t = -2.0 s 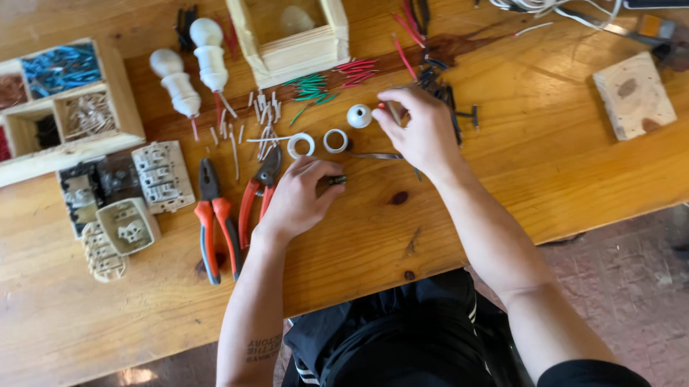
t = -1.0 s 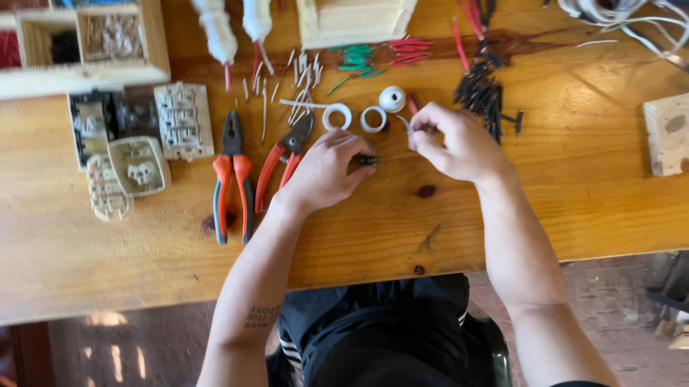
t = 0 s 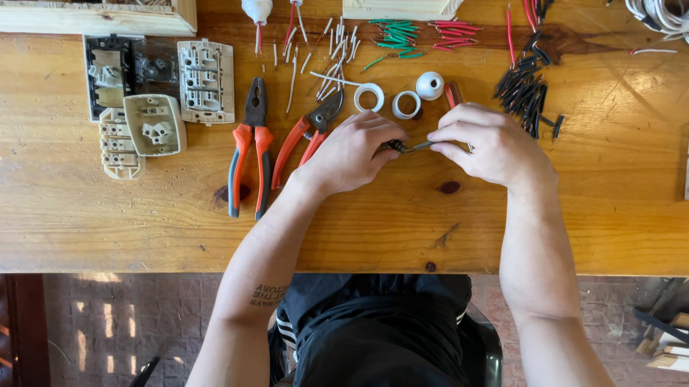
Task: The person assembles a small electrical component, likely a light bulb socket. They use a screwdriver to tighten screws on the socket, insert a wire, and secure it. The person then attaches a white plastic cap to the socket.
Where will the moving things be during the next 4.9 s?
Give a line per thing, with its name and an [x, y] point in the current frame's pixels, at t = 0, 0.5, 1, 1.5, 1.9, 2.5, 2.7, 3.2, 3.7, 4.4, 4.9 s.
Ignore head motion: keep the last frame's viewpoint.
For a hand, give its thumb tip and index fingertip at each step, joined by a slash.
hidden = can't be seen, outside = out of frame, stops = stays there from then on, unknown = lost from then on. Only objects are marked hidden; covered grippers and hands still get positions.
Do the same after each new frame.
small black and metal bulb socket: [395, 145] [397, 144] [396, 150] [396, 144] [396, 145] [396, 144] [395, 140] [387, 134] [389, 166] stops
orange-handled tester screwdriver: [461, 116] [461, 116] [461, 116] [461, 116] [461, 116] [461, 116] [461, 116] [461, 116] [480, 115] [441, 163] [439, 163]
metal tweezers: [427, 144] [424, 141] [425, 147] [427, 142] [425, 142] [426, 133] [441, 124] [422, 138] stops
left hand: [397, 156]/[406, 142] [399, 155]/[407, 141] [397, 156]/[404, 144] [400, 152]/[407, 139] [400, 153]/[406, 141] [400, 153]/[406, 140] [400, 152]/[403, 135] [386, 136]/[395, 117] [390, 177]/[396, 156] [390, 179]/[388, 164] [390, 178]/[388, 162]
right hand: [436, 146]/[434, 144] [426, 138]/[425, 139] [428, 139]/[429, 140] [433, 136]/[431, 141] [430, 136]/[427, 141] [430, 126]/[431, 128] [446, 125]/[444, 125] [436, 132]/[441, 123] [464, 130]/[469, 112] [420, 170]/[417, 160] [423, 169]/[419, 159]

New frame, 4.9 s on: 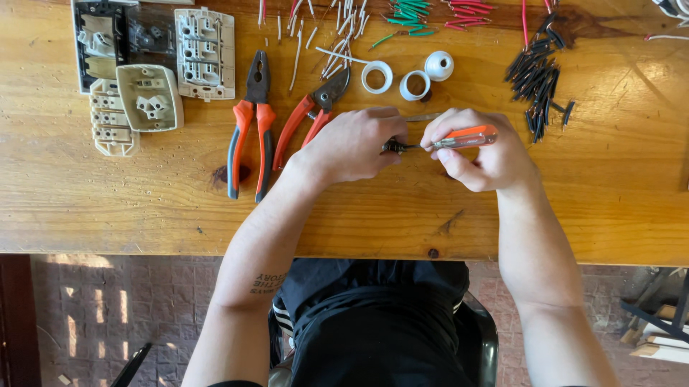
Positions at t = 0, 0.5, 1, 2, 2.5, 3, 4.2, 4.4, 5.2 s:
small black and metal bulb socket: [392, 146] [393, 147] [389, 142] [416, 161] [419, 164] [423, 159] [416, 149] stops
orange-handled tester screwdriver: [454, 141] [441, 152] [441, 136] [450, 145] [548, 119] [536, 144] [491, 141] [484, 141] [486, 152]
left hand: [398, 159]/[397, 143] [398, 160]/[396, 146] [417, 149]/[417, 146] [418, 151]/[409, 133] [423, 178]/[418, 150] [422, 182]/[436, 141] [406, 159]/[432, 130] stops
right hand: [434, 148]/[431, 138] [417, 167]/[421, 123] [429, 152]/[426, 109] [458, 149]/[463, 123] [579, 109]/[560, 89] [514, 135]/[511, 116] [495, 153]/[499, 126] [483, 156]/[487, 127] [491, 153]/[500, 127]

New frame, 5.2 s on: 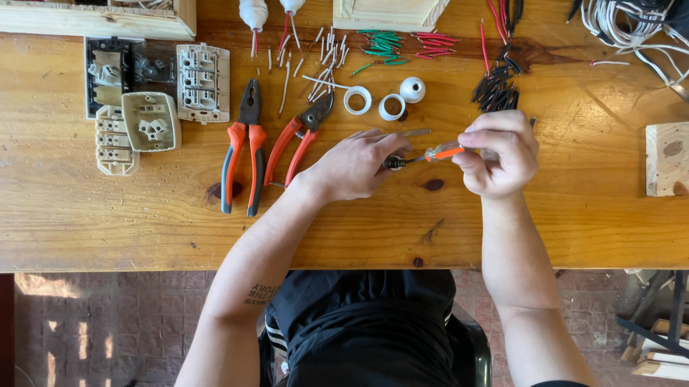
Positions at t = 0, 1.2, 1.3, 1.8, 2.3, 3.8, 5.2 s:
orange-handled tester screwdriver: [441, 152] [438, 149] [441, 155] [436, 171] [426, 174] [416, 144] [418, 137]
left hand: [386, 174]/[406, 148] [389, 173]/[409, 150] [390, 174]/[410, 151] [404, 178]/[406, 156] [397, 171]/[399, 154] [390, 165]/[397, 147] [389, 165]/[394, 148]
right hand: [454, 158]/[462, 136] [469, 146]/[457, 138] [460, 154]/[454, 146] [448, 169]/[444, 160] [432, 184]/[428, 174] [422, 146]/[419, 128] [426, 135]/[420, 117]

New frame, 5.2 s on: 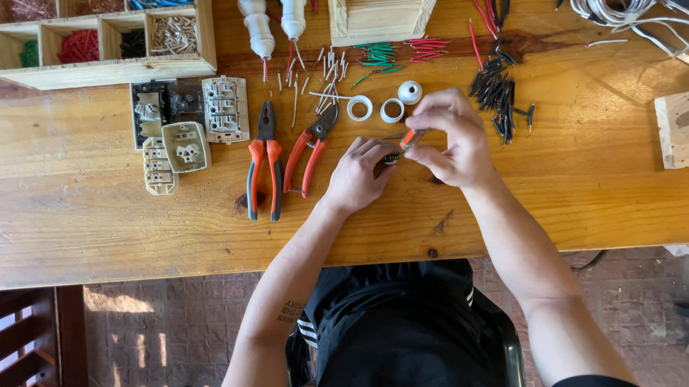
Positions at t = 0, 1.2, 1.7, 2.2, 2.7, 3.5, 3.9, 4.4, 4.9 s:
small black and metal bulb socket: [390, 158] [369, 150] stops
orange-handled tester screwdriver: [408, 140] [443, 157] stops
metal tweezers: [394, 135] [411, 131] [403, 138] [402, 139] [403, 136] [396, 139] [429, 109] [419, 148] [403, 163]
left hand: [394, 167]/[397, 151] [381, 159]/[376, 138] stops
right hand: [413, 137]/[406, 122] [416, 135]/[413, 131] [415, 142]/[409, 139] [416, 141]/[407, 139] [413, 142]/[406, 140] [399, 146]/[402, 147] [432, 117]/[433, 115] [425, 149]/[421, 148] [410, 164]/[412, 165]

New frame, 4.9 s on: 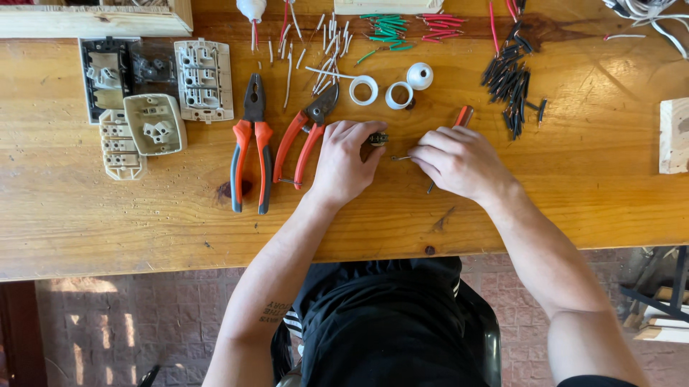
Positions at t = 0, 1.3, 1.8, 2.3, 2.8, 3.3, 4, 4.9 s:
small black and metal bulb socket: [377, 139] [376, 139] [380, 136] [379, 139] [383, 156] [383, 156] [386, 149] [392, 144]
metal tweezers: [413, 157] [415, 150] [435, 99] [453, 102] stops
left hand: [380, 150]/[383, 125] [380, 150]/[383, 126] [381, 149]/[385, 127] [382, 150]/[384, 127] [316, 330]/[332, 245] [321, 386]/[343, 342] [388, 154]/[389, 136] [391, 147]/[392, 135]
right hand: [415, 155]/[416, 156] [415, 148]/[421, 151] [435, 94]/[438, 100] [452, 106]/[450, 94] [498, 262]/[499, 205] [501, 338]/[474, 304] [443, 158]/[442, 144] [437, 150]/[432, 138]

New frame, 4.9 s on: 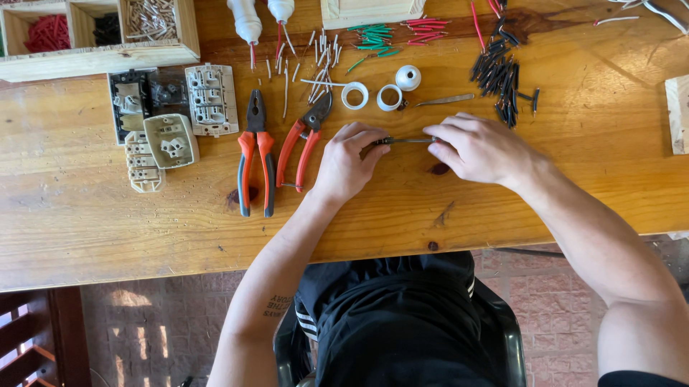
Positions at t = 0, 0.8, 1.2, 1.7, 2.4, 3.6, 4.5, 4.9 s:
orange-handled tester screwdriver: [434, 140] [436, 140] [434, 136] [432, 139] [428, 140] [442, 135] [462, 159] [456, 152]
right hand: [430, 146]/[426, 135] [433, 143]/[430, 136] [427, 139]/[427, 138] [425, 142]/[424, 142] [417, 143]/[416, 143] [412, 138]/[409, 142] [454, 166]/[459, 136] [450, 160]/[451, 145]

